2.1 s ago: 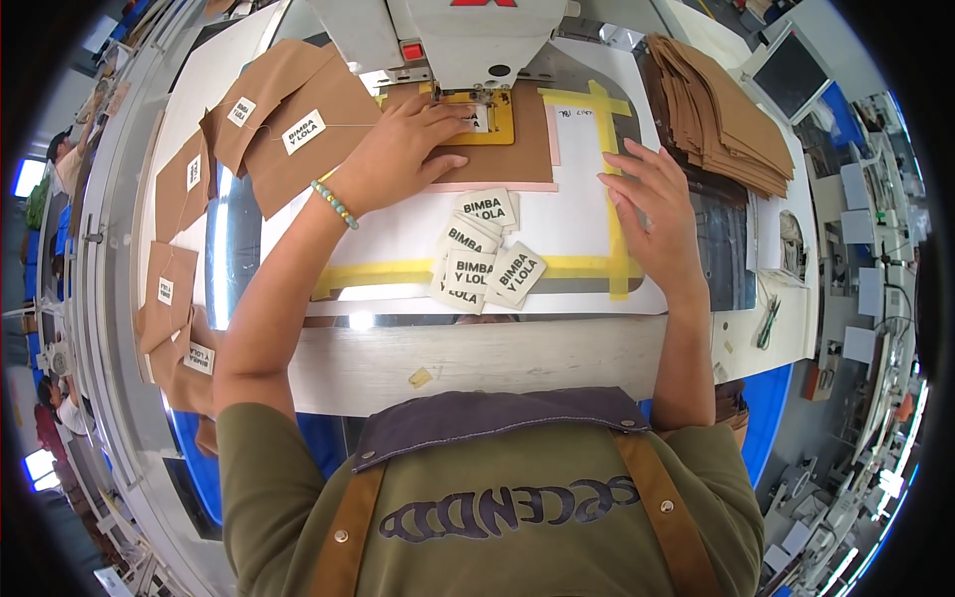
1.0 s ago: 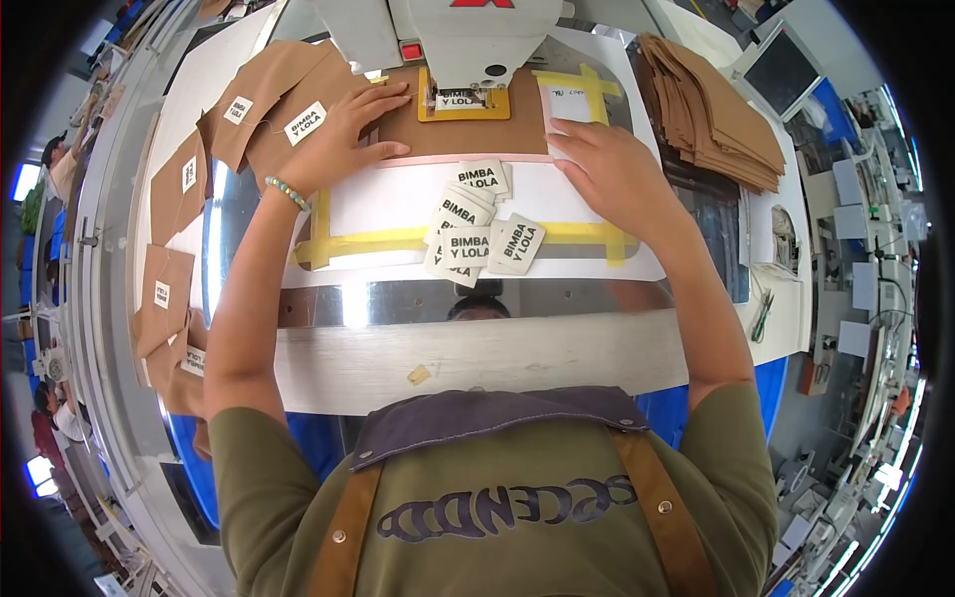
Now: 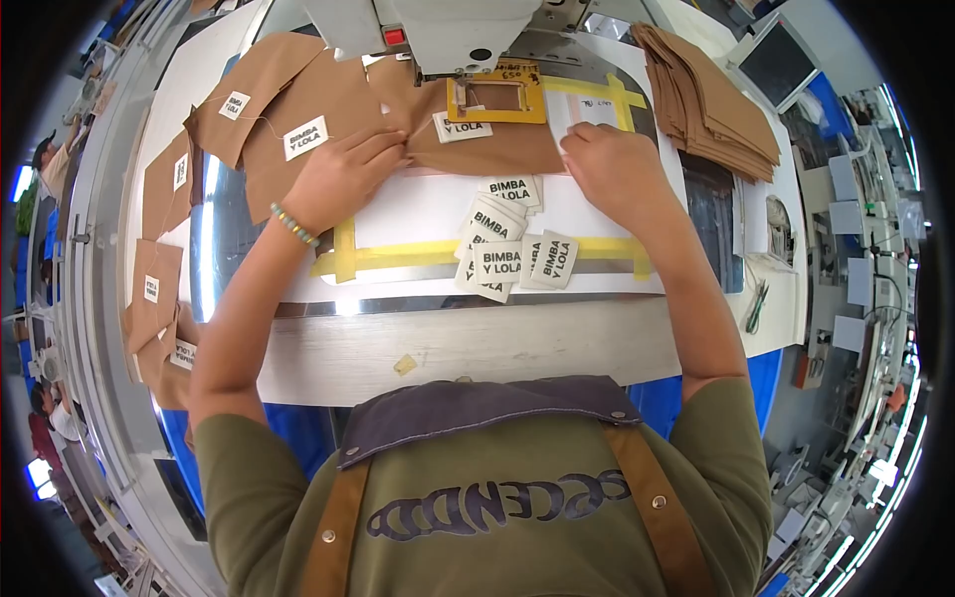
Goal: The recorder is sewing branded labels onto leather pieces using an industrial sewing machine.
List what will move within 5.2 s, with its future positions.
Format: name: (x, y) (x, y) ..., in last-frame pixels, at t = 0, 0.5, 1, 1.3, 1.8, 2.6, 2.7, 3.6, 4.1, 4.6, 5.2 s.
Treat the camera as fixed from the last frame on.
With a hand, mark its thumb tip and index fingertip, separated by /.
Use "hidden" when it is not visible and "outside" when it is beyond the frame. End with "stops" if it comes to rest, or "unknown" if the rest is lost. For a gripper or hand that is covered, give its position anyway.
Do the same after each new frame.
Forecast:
brown leather piece: (463, 131) (340, 117) (334, 107) stops
brown leather piece: hidden hidden hidden (712, 91) (711, 90) (580, 109) (578, 109) (476, 122) (489, 124) stops
brown leather piece with label: (304, 139) (225, 111) (205, 163) (206, 161) (214, 158) stops
brown leather piece with label: (243, 99) (201, 104) (196, 116) stops
left hand: (389, 160)/(393, 152) (274, 128)/(264, 102) (273, 127)/(282, 106) (284, 132)/(257, 98) (349, 144)/(343, 97) (503, 178)/(516, 162) (498, 177)/(510, 162) (404, 193)/(422, 153) (409, 203)/(420, 149) (406, 205)/(427, 157) (406, 207)/(420, 161)
right hand: (568, 160)/(576, 154) (689, 592)/outside (758, 219)/(747, 186) (726, 116)/(725, 107) (730, 116)/(725, 107) (564, 186)/(548, 173) (566, 184)/(552, 170) (571, 189)/(569, 137) (572, 201)/(575, 147) (564, 212)/(567, 159) (567, 213)/(570, 158)

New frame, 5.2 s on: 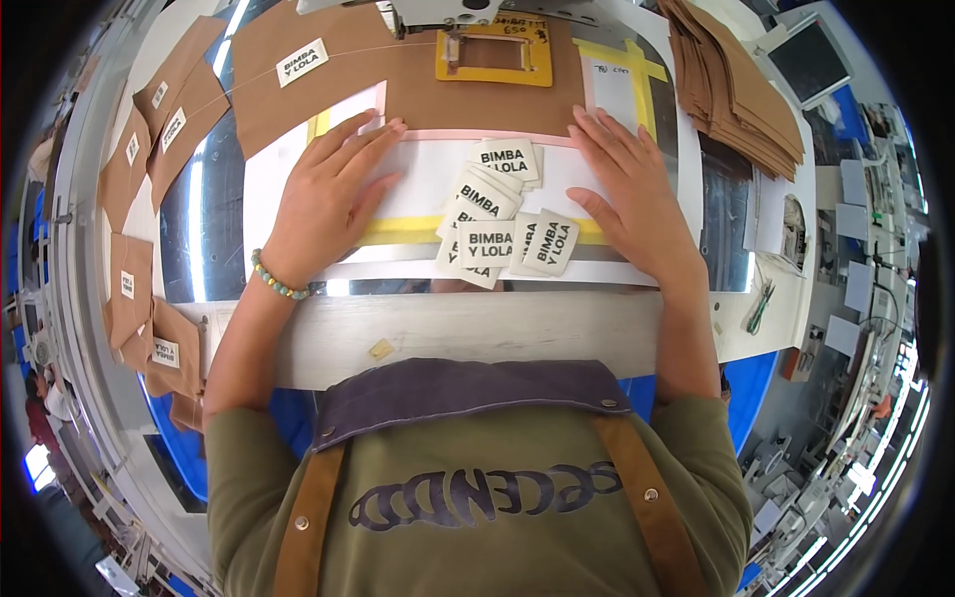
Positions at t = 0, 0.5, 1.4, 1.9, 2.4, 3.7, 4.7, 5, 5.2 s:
brown leather piece: (483, 87) (473, 95) (458, 93) (458, 93) (458, 93) (450, 79) (476, 65) (476, 65) (456, 81)
white BIMBA Y LOLA label: (504, 158) (504, 158) (500, 150) (494, 56) (480, 60) (472, 52) (477, 31) (477, 31) (446, 56)
left hand: (384, 177)/(400, 126) (390, 173)/(398, 124) (486, 292)/(531, 255) (462, 169)/(489, 127) (452, 110)/(464, 65) (562, 495)/(615, 466) (588, 476)/(596, 444) (559, 280)/(564, 240) (426, 112)/(434, 78)
right hand: (569, 193)/(577, 131) (575, 173)/(570, 130) (527, 129)/(518, 123) (515, 42)/(511, 35) (528, 67)/(508, 55) (524, 80)/(485, 64) (587, 141)/(573, 120) (636, 184)/(629, 165) (648, 179)/(641, 160)

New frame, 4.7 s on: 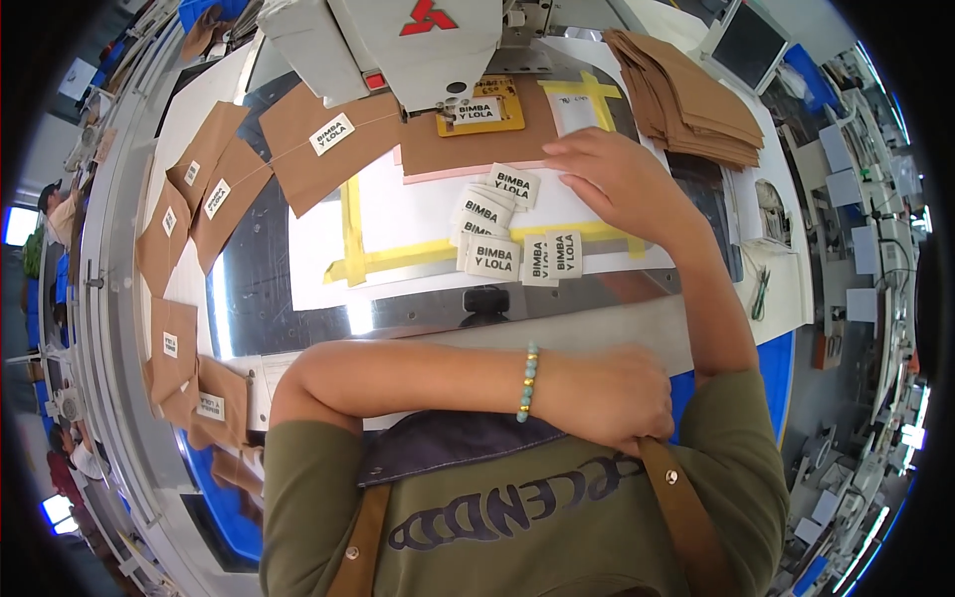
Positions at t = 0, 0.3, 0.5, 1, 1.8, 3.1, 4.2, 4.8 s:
brown leather piece: (328, 140) (328, 140) (328, 140) (328, 140) (328, 140) (328, 140) (248, 195) (247, 204)
brown leather piece: (475, 131) (475, 131) (460, 150) (455, 155) (459, 135) (465, 136) (321, 161) (310, 161)
brown leather piece: hidden hidden hidden hidden hidden (694, 99) (692, 95) (647, 94)
white BIMBA Y LOLA label: (475, 112) (475, 112) (449, 132) (441, 131) (443, 115) (468, 130) (312, 168) (303, 159)
left hand: (623, 462)/(625, 432) (562, 289)/(561, 259) (438, 179)/(439, 150) (430, 173)/(447, 144) (429, 162)/(432, 124) (400, 162)/(402, 155) (302, 190)/(290, 162) (371, 189)/(376, 155)
right hand: (567, 180)/(554, 166) (614, 207)/(606, 193) (623, 201)/(614, 186) (618, 203)/(607, 188) (617, 203)/(607, 188) (526, 190)/(549, 173) (705, 120)/(706, 109) (631, 120)/(620, 105)

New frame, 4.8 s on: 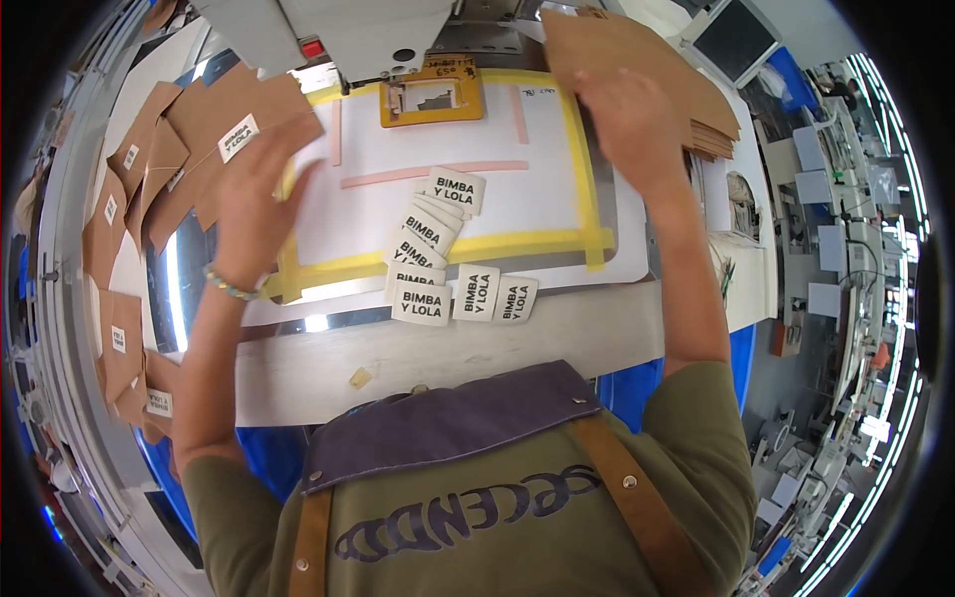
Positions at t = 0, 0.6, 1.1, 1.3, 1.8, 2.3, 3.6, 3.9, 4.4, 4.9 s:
brown leather piece: (619, 72) (511, 101) (471, 138) (445, 154) (434, 128) (429, 122) (421, 127) (424, 127) stops
left hand: (305, 168)/(310, 131) (423, 181)/(431, 168) (387, 171)/(396, 152) (351, 169)/(353, 156) (349, 166)/(358, 155) (344, 164)/(359, 143) (354, 217)/(366, 161) (357, 218)/(364, 165) unknown
right hand: (598, 98)/(587, 82) (523, 173)/(508, 158) (504, 166)/(486, 150) (527, 161)/(518, 137) (505, 103)/(512, 64) (506, 157)/(514, 103) (511, 205)/(510, 145) (510, 210)/(510, 150) (511, 212)/(516, 152) (527, 209)/(524, 162)

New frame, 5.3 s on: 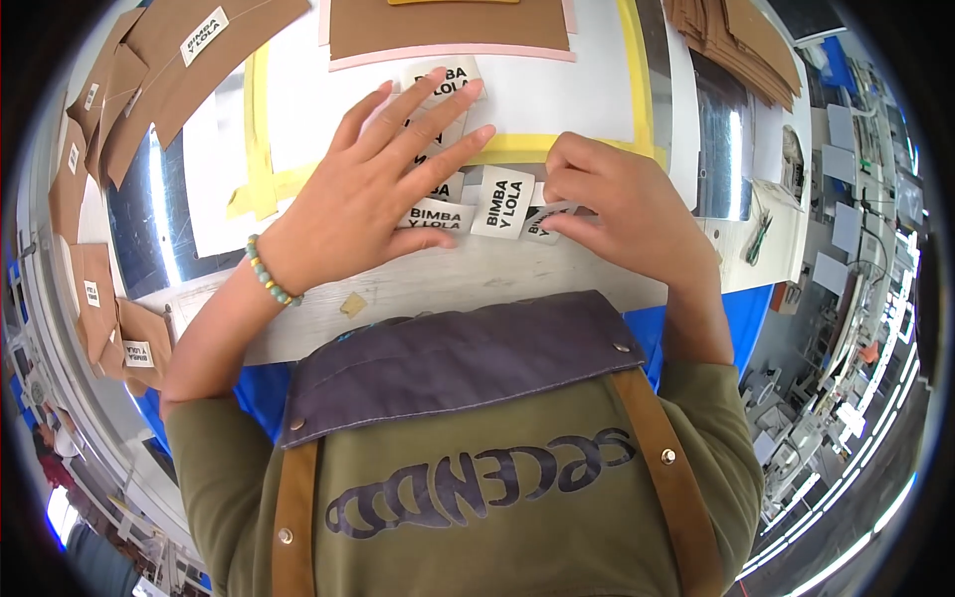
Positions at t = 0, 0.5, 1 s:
white BIMBA Y LOLA label: (558, 212) (511, 82) outside
white BIMBA Y LOLA label: (503, 203) (453, 93) (469, 92)
left hand: (449, 245)/(485, 125) (435, 123)/(447, 54) (391, 54)/(397, 16)
right hand: (553, 220)/(553, 191) (535, 89)/(525, 75) outside

